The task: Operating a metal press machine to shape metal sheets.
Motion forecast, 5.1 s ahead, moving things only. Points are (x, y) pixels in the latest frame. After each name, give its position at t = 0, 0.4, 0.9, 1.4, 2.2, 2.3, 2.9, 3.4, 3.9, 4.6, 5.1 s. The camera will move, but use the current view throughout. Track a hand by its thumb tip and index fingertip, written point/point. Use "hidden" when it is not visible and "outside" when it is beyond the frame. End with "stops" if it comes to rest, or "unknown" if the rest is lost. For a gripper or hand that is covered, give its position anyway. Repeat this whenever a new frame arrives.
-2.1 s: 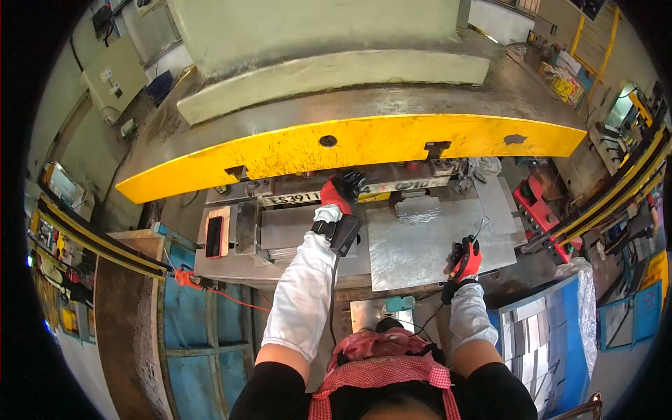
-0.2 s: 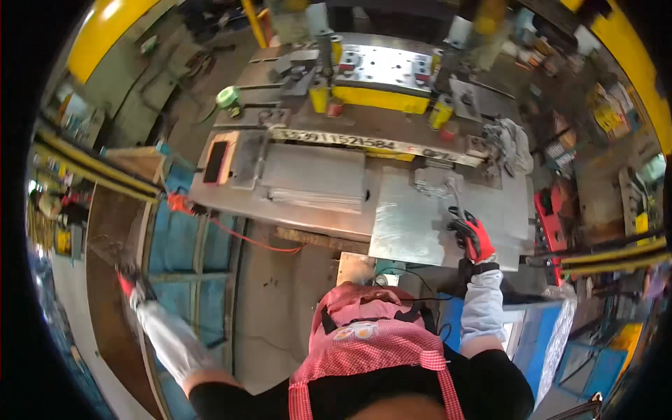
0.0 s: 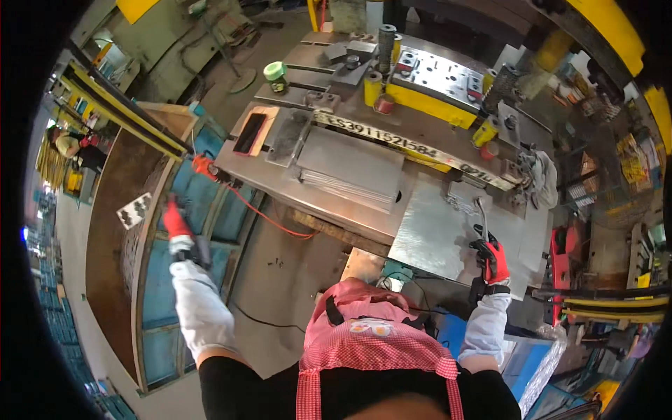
metal pickup wand with round tip: (484, 224) (425, 186) (417, 178) (451, 220) (456, 164) (459, 165) (504, 260) stops
rectangular metal sheet: (352, 161) (352, 161) (353, 163) (417, 138) (445, 96) (445, 97) (440, 101) stops
left hand: (176, 195)/(180, 197) (326, 248)/(328, 241) (353, 178)/(365, 184) (392, 164)/(396, 149) (415, 126)/(432, 139) (416, 126)/(433, 140) (416, 123)/(433, 140) (416, 124)/(433, 139) (416, 123)/(433, 137) (422, 131)/(431, 135) (412, 122)/(421, 129)
right hand: (485, 244)/(480, 239) (434, 208)/(430, 194) (425, 204)/(426, 188) (449, 257)/(446, 231) (461, 192)/(456, 183) (460, 195)/(454, 183) (497, 255)/(493, 256) (500, 255)/(493, 256) (498, 254)/(494, 255) stops

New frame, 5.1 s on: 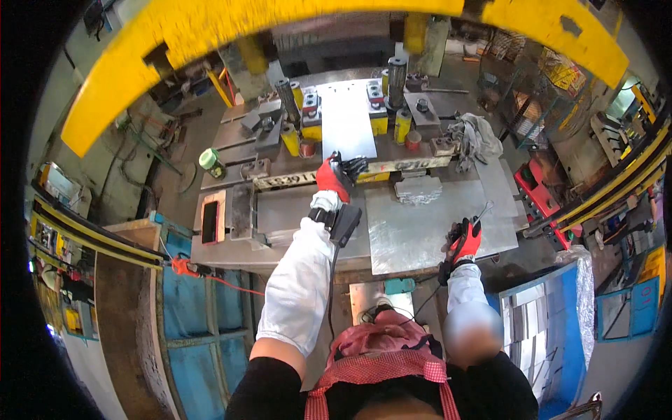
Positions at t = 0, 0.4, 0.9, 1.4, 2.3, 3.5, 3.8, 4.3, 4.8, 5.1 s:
metal pickup wand with round tip: (479, 219) (480, 219) (363, 104) (449, 193) (477, 218) (474, 215) (473, 215) (477, 215) (476, 213) (390, 124)
rectangular metal sheet: (346, 122) (348, 122) (347, 120) (351, 125) (346, 108) stops
small stamped metal plate: hidden hidden (346, 91) (429, 171) (421, 188) (421, 188) (421, 188) (421, 188) (421, 188) hidden
left hand: (334, 151)/(346, 153) (337, 150)/(353, 153) (336, 150)/(356, 156) (333, 156)/(351, 161) (319, 182)/(325, 177) (293, 272)/(291, 256) (295, 272)/(292, 257) (295, 272)/(292, 255) (298, 274)/(292, 257) (308, 268)/(298, 266)
right hand: (467, 221)/(467, 223) (469, 224)/(467, 225) (367, 118)/(371, 126) (455, 219)/(448, 203) (465, 227)/(463, 223) (463, 224)/(463, 221) (464, 224)/(464, 221) (465, 223)/(463, 224) (464, 225)/(465, 219) (394, 145)/(392, 137)

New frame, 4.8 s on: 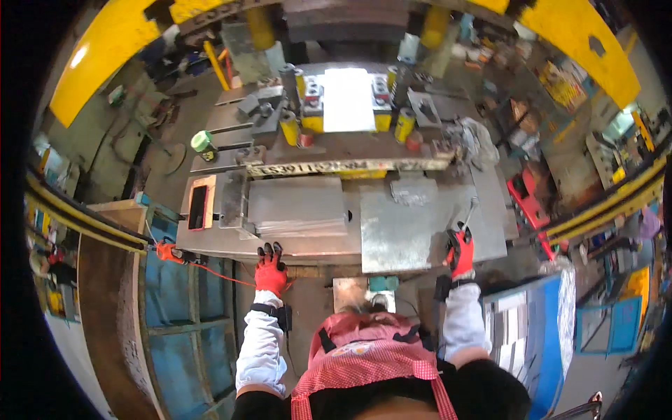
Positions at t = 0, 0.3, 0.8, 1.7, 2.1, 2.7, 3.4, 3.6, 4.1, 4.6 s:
metal pickup wand with round tip: (467, 218) (392, 122) (423, 128) (392, 192) (397, 172) (368, 104) (469, 225) stops
rectangular metal sheet: (348, 101) (348, 101) (348, 101) (332, 193) (383, 162) (354, 105) (347, 114) (346, 113) (349, 113) (353, 111)
left hand: (284, 268)/(278, 249) (296, 262)/(285, 259) (342, 157)/(349, 152) (295, 162)/(291, 157) (304, 128)/(334, 136) (334, 146)/(353, 141) stops
right hand: (455, 230)/(456, 223) (394, 144)/(392, 136) (427, 160)/(421, 146) (424, 220)/(416, 187) (414, 201)/(403, 177) (374, 121)/(374, 114) (461, 228)/(455, 233) stops

